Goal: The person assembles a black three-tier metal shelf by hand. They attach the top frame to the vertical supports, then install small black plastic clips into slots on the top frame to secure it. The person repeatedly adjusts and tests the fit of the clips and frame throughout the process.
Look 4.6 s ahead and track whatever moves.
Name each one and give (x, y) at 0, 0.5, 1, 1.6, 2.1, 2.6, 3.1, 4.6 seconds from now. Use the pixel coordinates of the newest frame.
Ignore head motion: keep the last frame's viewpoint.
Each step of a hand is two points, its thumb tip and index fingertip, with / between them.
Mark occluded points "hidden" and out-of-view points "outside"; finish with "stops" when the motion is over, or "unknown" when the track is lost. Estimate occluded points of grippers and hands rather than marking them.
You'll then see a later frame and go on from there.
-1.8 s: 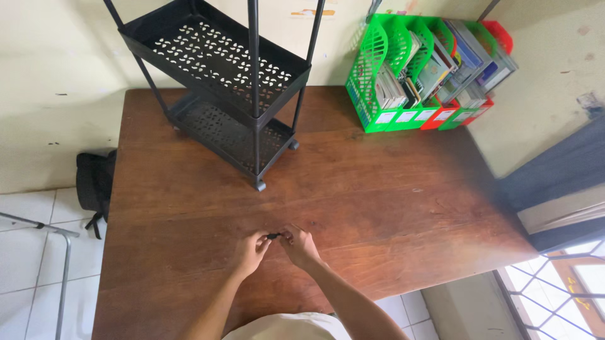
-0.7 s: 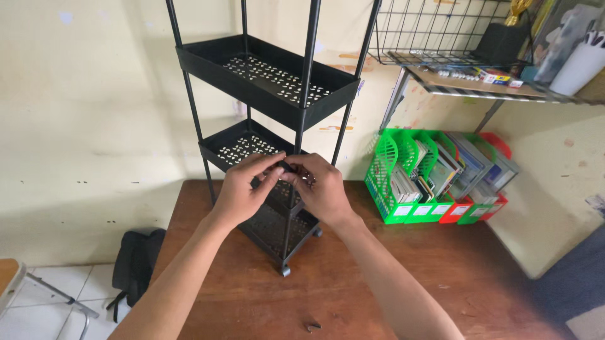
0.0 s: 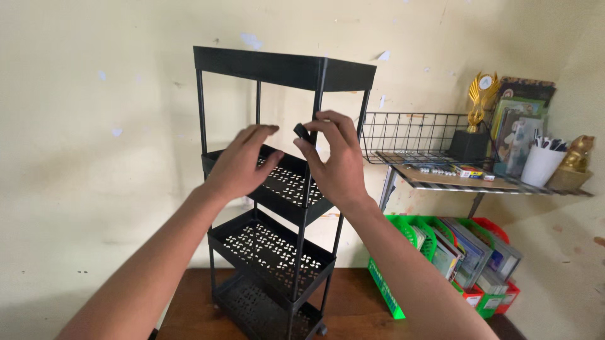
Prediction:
black tiered shelf cart: (276, 203) (275, 191) (274, 192) (278, 194) (277, 197) (279, 194) (273, 192) (273, 196)
small black plastic hook clip: (303, 133) (283, 48) (339, 53) (372, 36) (265, 19) (267, 5) (249, 9) (258, 35)
left hand: (279, 155)/(275, 129) (259, 96)/(249, 38) (281, 87)/(274, 51) (224, 69)/(203, 37) (265, 73)/(264, 43) (263, 56)/(265, 35) (266, 82)/(260, 30) (272, 74)/(264, 36)
right hand: (298, 142)/(309, 126) (284, 70)/(284, 56) (326, 75)/(330, 54) (370, 53)/(375, 37) (274, 56)/(275, 29) (269, 38)/(277, 22) (270, 48)/(266, 23) (278, 35)/(273, 29)

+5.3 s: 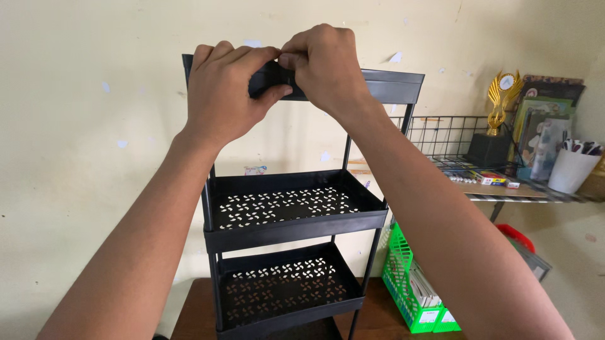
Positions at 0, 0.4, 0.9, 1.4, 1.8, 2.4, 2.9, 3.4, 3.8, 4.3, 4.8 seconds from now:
black tiered shelf cart: (293, 227) (294, 226) (298, 227) (299, 223) (299, 223) (302, 222) (277, 238) (303, 218) (316, 212) (320, 185) (296, 183)
left hand: (287, 91)/(276, 57) (284, 96)/(275, 63) (277, 81)/(272, 53) (288, 106)/(286, 56) (283, 96)/(279, 52) (359, 109)/(356, 63) (384, 104)/(360, 72) (320, 75)/(311, 69) (259, 68)/(267, 50) (279, 93)/(271, 41) (234, 84)/(229, 26)
right hand: (291, 55)/(283, 51) (286, 62)/(285, 55) (350, 55)/(343, 52) (355, 74)/(347, 62) (356, 77)/(348, 60) (393, 72)/(390, 68) (407, 78)/(394, 51) (376, 85)/(375, 59) (370, 73)/(378, 50) (376, 73)/(388, 47) (333, 99)/(351, 37)

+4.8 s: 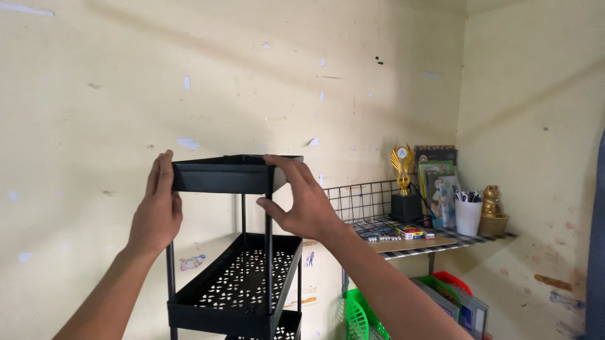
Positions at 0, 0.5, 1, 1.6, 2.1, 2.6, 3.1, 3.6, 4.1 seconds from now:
black tiered shelf cart: (238, 283) (235, 288) (241, 287) (248, 284) (238, 285) (246, 285) (246, 281) (239, 289) (213, 297)
left hand: (172, 196)/(164, 152) (254, 190)/(237, 158) (204, 180)/(201, 170) (169, 188)/(165, 165) (151, 193)/(142, 161) (247, 188)/(246, 158) (207, 181)/(205, 169) (193, 183)/(194, 173) (237, 187)/(223, 166)
right hand: (261, 204)/(267, 157) (264, 195)/(253, 153) (307, 191)/(308, 163) (325, 170)/(323, 166) (306, 178)/(313, 162) (262, 200)/(255, 171) (291, 179)/(290, 162) (288, 183)/(287, 168) (259, 204)/(234, 172)

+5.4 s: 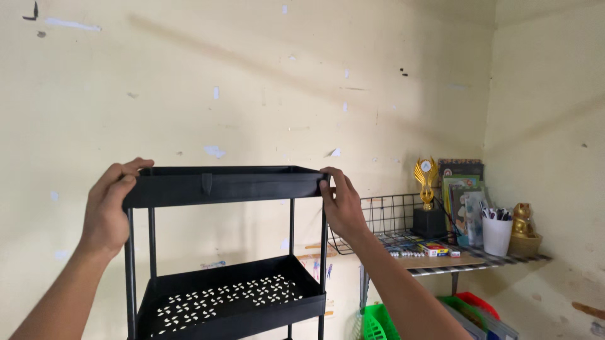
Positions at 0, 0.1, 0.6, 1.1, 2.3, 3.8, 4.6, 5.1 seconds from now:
black tiered shelf cart: (231, 288) (231, 284) (233, 285) (232, 316) outside stops
small black plastic hook clip: hidden hidden hidden hidden outside outside outside (266, 321)
left hand: (132, 177)/(145, 184) (135, 178)/(147, 176) (155, 200)/(129, 166) (150, 219)/(132, 173) outside outside outside outside/(257, 320)
right hand: (323, 181)/(324, 171) (322, 182)/(323, 170) (310, 196)/(321, 170) (320, 200)/(330, 170) outside outside outside (269, 330)/(267, 314)

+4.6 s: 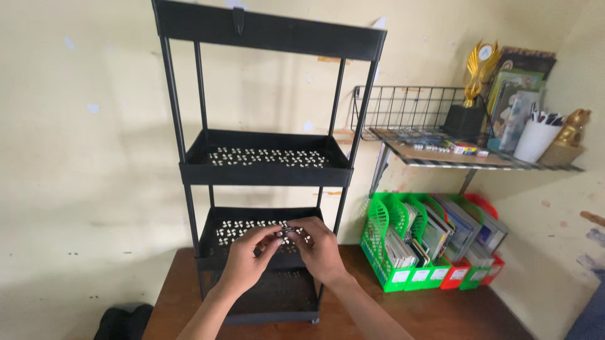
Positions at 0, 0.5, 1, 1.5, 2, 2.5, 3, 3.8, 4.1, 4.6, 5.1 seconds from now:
black tiered shelf cart: (267, 175) (267, 175) (267, 175) (267, 175) (266, 113) (263, 113) (269, 106) (253, 124) (259, 124) (262, 129) (265, 126)
small black plastic hook clip: (285, 230) (293, 155) (296, 107) (300, 25) (346, 0) outside outside outside outside outside outside
left hand: (279, 243)/(280, 227) (285, 167)/(285, 152) (289, 121)/(291, 106) (292, 39)/(292, 22) (284, 39)/outside (249, 37)/outside (295, 36)/(300, 4) (268, 43)/(267, 0) (285, 47)/(288, 5) (299, 47)/(298, 5) (297, 46)/outside
right hand: (290, 234)/(290, 224) (295, 160)/(295, 147) (303, 115)/(302, 102) (307, 35)/(307, 19) (353, 5)/outside (342, 2)/outside outside outside outside outside (320, 1)/outside

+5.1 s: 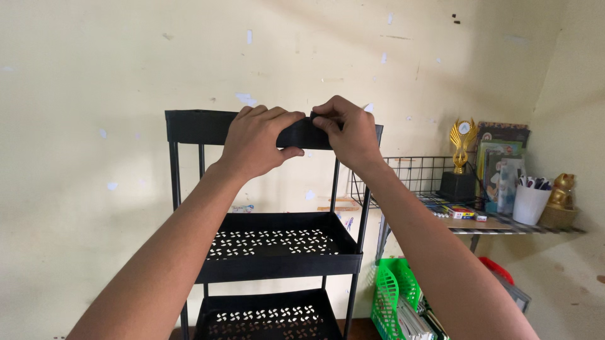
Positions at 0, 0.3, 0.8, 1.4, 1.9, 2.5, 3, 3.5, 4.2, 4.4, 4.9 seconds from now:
black tiered shelf cart: (274, 253) (274, 256) (272, 255) (274, 254) (271, 261) (273, 257) (272, 261) (268, 235) (264, 219) (277, 222) (283, 236)
small black plastic hook clip: (315, 118) (318, 119) (320, 121) (318, 131) (319, 136) (317, 134) (317, 134) (317, 134) (317, 134) (317, 134) hidden
left hand: (300, 158)/(301, 118) (302, 158)/(309, 115) (302, 158)/(312, 114) (304, 158)/(312, 122) (295, 161)/(299, 118) (258, 155)/(251, 118) (256, 156)/(250, 123) (236, 149)/(235, 113) (289, 138)/(279, 111) (280, 133)/(266, 99) (243, 124)/(253, 117)
right hand: (319, 122)/(317, 115) (325, 120)/(322, 114) (327, 122)/(324, 116) (325, 129)/(323, 124) (321, 136)/(321, 129) (313, 166)/(323, 121) (315, 161)/(321, 126) (358, 156)/(368, 118) (279, 152)/(285, 108) (265, 154)/(269, 97) (343, 123)/(340, 122)

